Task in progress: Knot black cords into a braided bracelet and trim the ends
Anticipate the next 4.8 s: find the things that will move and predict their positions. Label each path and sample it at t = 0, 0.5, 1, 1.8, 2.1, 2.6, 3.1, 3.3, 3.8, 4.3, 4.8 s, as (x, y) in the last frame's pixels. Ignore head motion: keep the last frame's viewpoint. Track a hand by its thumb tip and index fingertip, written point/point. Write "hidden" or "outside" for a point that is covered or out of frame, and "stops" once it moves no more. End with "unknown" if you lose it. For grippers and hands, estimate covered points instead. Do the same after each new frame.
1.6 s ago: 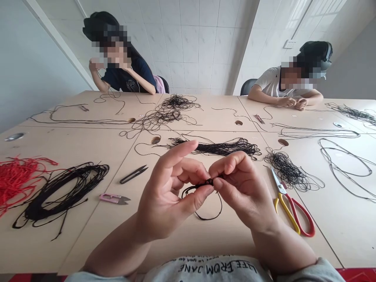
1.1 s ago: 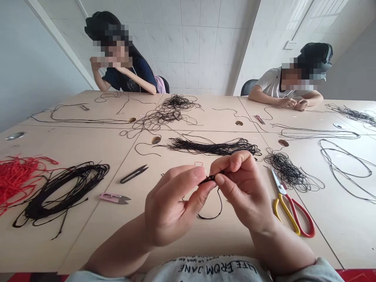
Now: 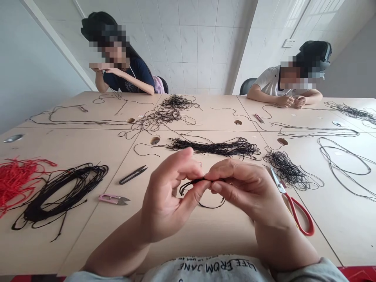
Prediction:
black braided cord bracelet: (203, 182) (205, 184) (204, 187) (205, 182) (208, 180) (204, 179) (204, 182) (204, 185) (205, 182) (206, 190) (200, 179)
left hand: (204, 185)/(192, 148) (209, 193)/(199, 142) (203, 193)/(195, 138) (207, 186)/(208, 156) (210, 180)/(209, 184) (209, 184)/(206, 173) (209, 185)/(208, 168) (212, 188)/(213, 169) (213, 187)/(211, 172) (215, 179)/(216, 186) (197, 167)/(192, 168)
right hand: (208, 184)/(204, 184) (209, 174)/(212, 182) (210, 172)/(212, 179) (212, 172)/(214, 179) (210, 176)/(212, 178) (206, 180)/(212, 182) (205, 187)/(206, 184) (207, 185)/(212, 191) (214, 169)/(215, 177) (211, 169)/(213, 176) (190, 177)/(197, 177)

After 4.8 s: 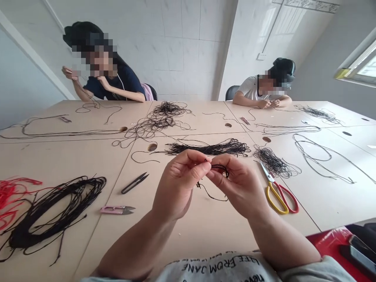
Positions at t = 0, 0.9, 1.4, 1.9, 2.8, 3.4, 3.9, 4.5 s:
black braided cord bracelet: (213, 172) (232, 198) (241, 178) (234, 173) (226, 163) (225, 164) (224, 165) (223, 167)
left hand: (210, 162)/(207, 163) (234, 180)/(242, 191) (243, 161)/(249, 168) (246, 157)/(242, 163) (221, 165)/(227, 159) (217, 170)/(226, 161) (217, 169)/(226, 164) (217, 169)/(222, 168)
right hand: (203, 172)/(208, 171) (234, 208)/(234, 205) (243, 183)/(245, 187) (234, 177)/(233, 180) (230, 162)/(230, 172) (228, 167)/(229, 171) (228, 167)/(229, 174) (225, 168)/(226, 179)

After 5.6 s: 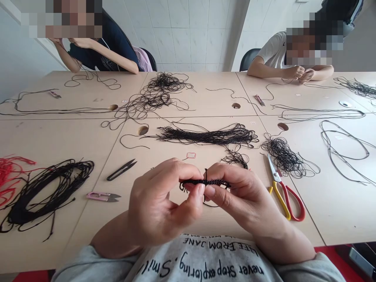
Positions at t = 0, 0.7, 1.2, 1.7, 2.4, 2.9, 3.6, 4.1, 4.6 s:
black braided cord bracelet: (204, 182) (208, 183) (211, 184) (210, 189) (215, 186) (214, 192) (205, 187) (207, 187) (204, 189)
left hand: (197, 182)/(205, 186) (192, 186)/(202, 179) (202, 182)/(207, 189) (204, 185)/(197, 201) (204, 188)/(210, 186) (199, 187)/(201, 195) (195, 160)/(213, 197) (205, 176)/(208, 202) (201, 171)/(196, 202)
right hand: (197, 199)/(202, 197) (207, 189)/(209, 192) (207, 191)/(212, 188) (208, 196)/(211, 191) (212, 184)/(217, 189) (232, 186)/(222, 197) (214, 178)/(220, 186) (211, 180)/(218, 186) (200, 204)/(213, 199)

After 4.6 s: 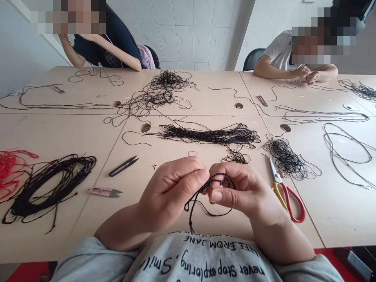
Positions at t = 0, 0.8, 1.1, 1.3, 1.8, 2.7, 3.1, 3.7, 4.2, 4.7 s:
black braided cord bracelet: (207, 186) (213, 172) (202, 164) (206, 171) (193, 261) (187, 242) (192, 187) (200, 171) (200, 164) (186, 149)
left hand: (205, 169)/(198, 199) (202, 166)/(204, 179) (197, 156)/(191, 161) (202, 169)/(193, 173) (222, 256)/(206, 247) (212, 231)/(194, 237) (194, 173)/(189, 167) (205, 156)/(201, 160) (209, 158)/(198, 164) (180, 149)/(173, 153)
right hand: (203, 201)/(215, 197) (199, 193)/(214, 188) (227, 180)/(219, 185) (246, 181)/(230, 185) (232, 273)/(241, 247) unknown

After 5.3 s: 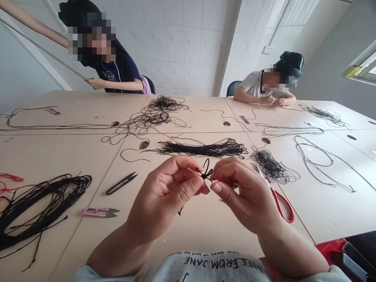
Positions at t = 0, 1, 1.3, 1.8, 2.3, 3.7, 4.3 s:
black braided cord bracelet: (205, 175) (206, 187) (206, 188) (209, 190) (215, 194) (219, 197) (214, 195)
left hand: (202, 176)/(202, 170) (202, 177)/(203, 178) (197, 191)/(202, 182) (204, 191)/(210, 194) (208, 196)/(221, 195) (207, 201)/(223, 197) (206, 198)/(218, 197)
right hand: (210, 181)/(212, 184) (209, 193)/(210, 186) (208, 190)/(213, 192) (214, 193)/(212, 193) (214, 194)/(219, 200) (214, 199)/(223, 202) (213, 199)/(220, 201)

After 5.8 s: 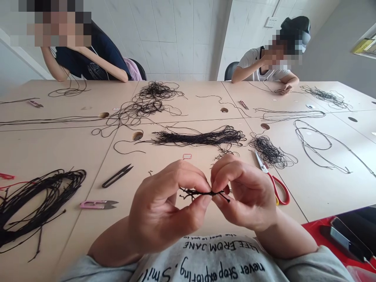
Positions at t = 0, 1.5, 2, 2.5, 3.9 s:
black braided cord bracelet: (209, 193) (213, 195) (211, 191) (213, 184) (206, 184)
left hand: (204, 194)/(211, 197) (210, 200)/(217, 201) (214, 200)/(214, 199) (195, 189)/(208, 203) (195, 187)/(208, 193)
right hand: (211, 196)/(216, 199) (210, 195)/(219, 197) (215, 192)/(215, 194) (207, 207)/(213, 195) (208, 193)/(212, 198)

